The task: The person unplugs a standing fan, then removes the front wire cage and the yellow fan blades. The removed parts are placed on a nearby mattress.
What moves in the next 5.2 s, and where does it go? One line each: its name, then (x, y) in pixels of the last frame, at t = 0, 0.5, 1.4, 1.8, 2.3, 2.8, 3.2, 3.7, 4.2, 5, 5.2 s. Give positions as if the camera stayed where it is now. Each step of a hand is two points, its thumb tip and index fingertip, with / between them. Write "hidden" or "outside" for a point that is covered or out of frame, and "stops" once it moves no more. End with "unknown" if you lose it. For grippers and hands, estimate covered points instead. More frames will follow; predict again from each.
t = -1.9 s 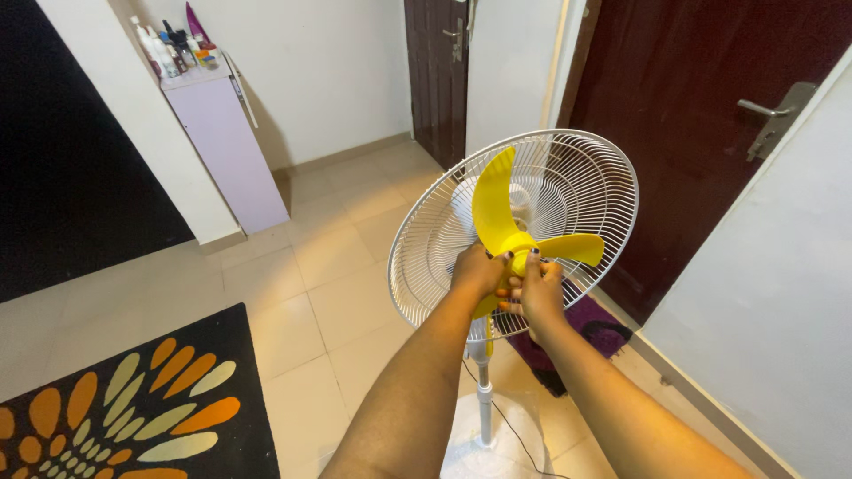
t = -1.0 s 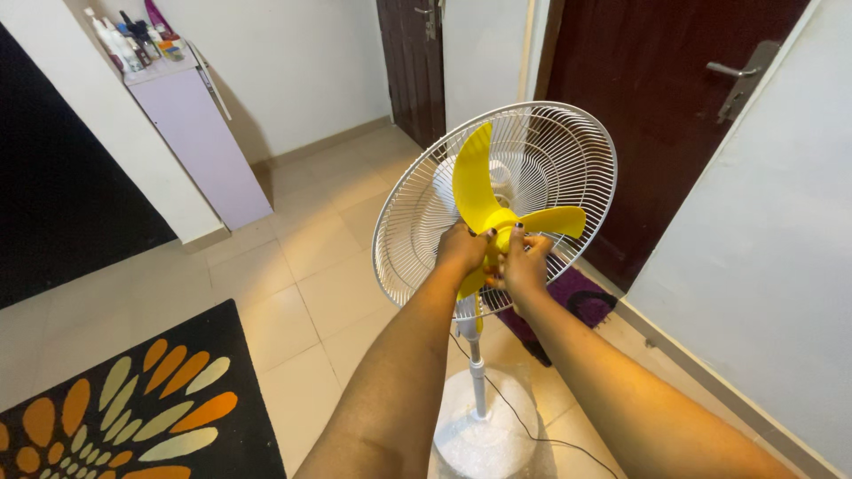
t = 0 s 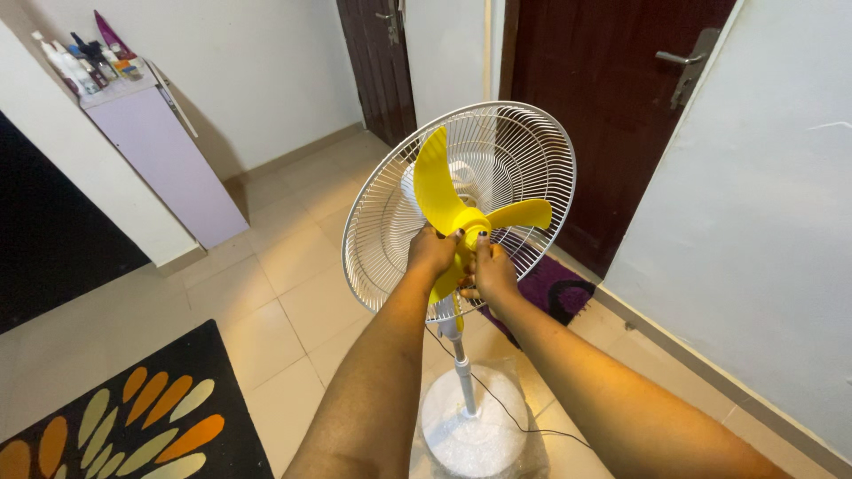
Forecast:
yellow three-blade fan propeller: (470, 222) (470, 224) (472, 226) (475, 227) (476, 227) (478, 228) (479, 233) (484, 238) (484, 237) (502, 252) (507, 252)
small round yellow blade cap: (475, 237) (475, 240) (475, 242) (479, 242) (481, 243) (482, 244) (484, 251) (490, 258) (488, 263) (503, 282) (509, 284)
left hand: (460, 232)/(447, 226) (460, 234)/(447, 228) (462, 237)/(449, 231) (465, 238)/(452, 229) (466, 237)/(452, 230) (468, 240)/(456, 233) (469, 244)/(462, 237) (476, 245)/(461, 231) (476, 248)/(459, 236) (498, 266)/(487, 233) (500, 267)/(494, 243)
right hand: (480, 236)/(476, 254) (485, 233)/(487, 243) (485, 230)/(476, 249) (487, 233)/(486, 248) (494, 234)/(474, 260) (491, 233)/(467, 262) (499, 233)/(475, 263) (509, 247)/(489, 257) (496, 242)/(488, 246) (506, 264)/(506, 264) (513, 268)/(515, 268)

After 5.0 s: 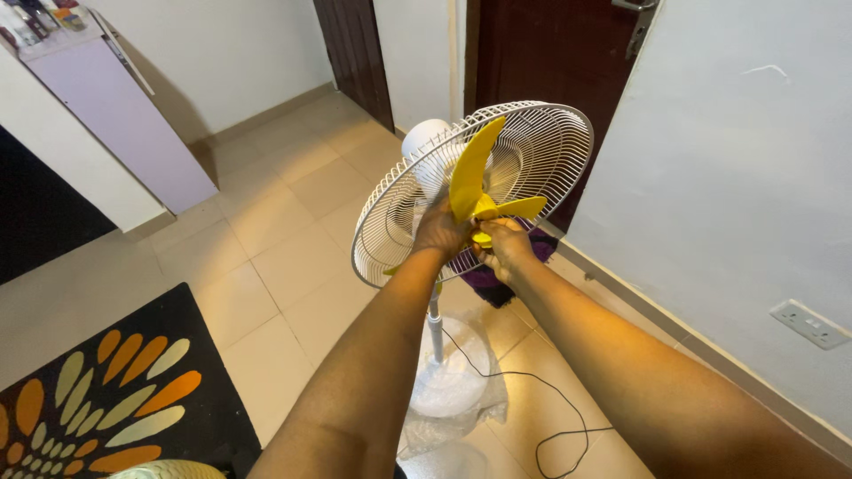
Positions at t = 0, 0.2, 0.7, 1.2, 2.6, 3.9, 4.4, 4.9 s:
yellow three-blade fan propeller: (481, 208) (486, 208) (482, 218) (481, 228) (325, 404) outside outside outside
small round yellow blade cap: (482, 238) (490, 240) (495, 244) (499, 255) (406, 408) outside outside outside
left hand: (476, 221)/(466, 190) (478, 223)/(473, 200) (473, 228)/(467, 206) (473, 239)/(467, 211) (309, 415)/(305, 398) outside outside outside
right hand: (484, 220)/(484, 221) (491, 224)/(493, 224) (491, 229)/(498, 226) (492, 239)/(501, 230) (419, 354)/(413, 344) outside outside outside

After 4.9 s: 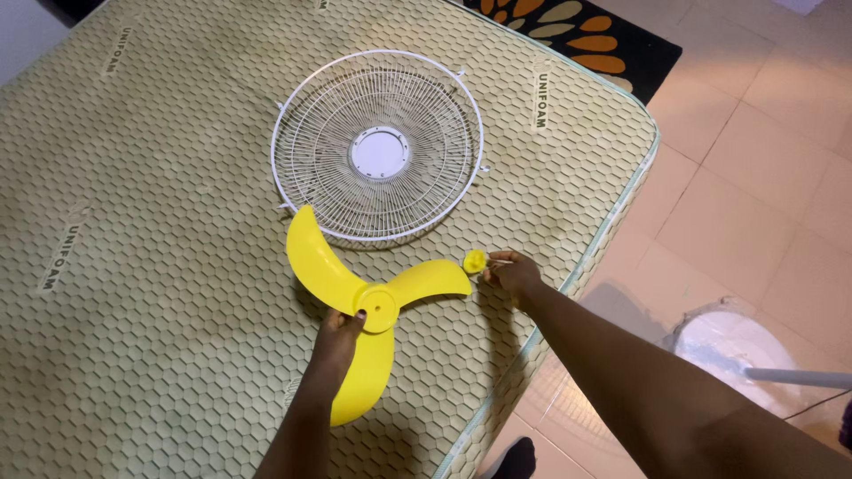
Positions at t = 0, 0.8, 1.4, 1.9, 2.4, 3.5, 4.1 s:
yellow three-blade fan propeller: (377, 307) (387, 315) (472, 302) (645, 340) outside outside outside
small round yellow blade cap: (475, 262) (479, 273) (484, 284) (490, 295) stops
left hand: (362, 314)/(360, 302) (375, 318)/(376, 304) (458, 298)/(462, 288) (637, 320)/(638, 328) outside outside (800, 442)/(785, 440)
right hand: (493, 270)/(492, 257) (494, 268)/(494, 255) (583, 293)/(569, 289) (764, 382)/(744, 385) outside outside outside

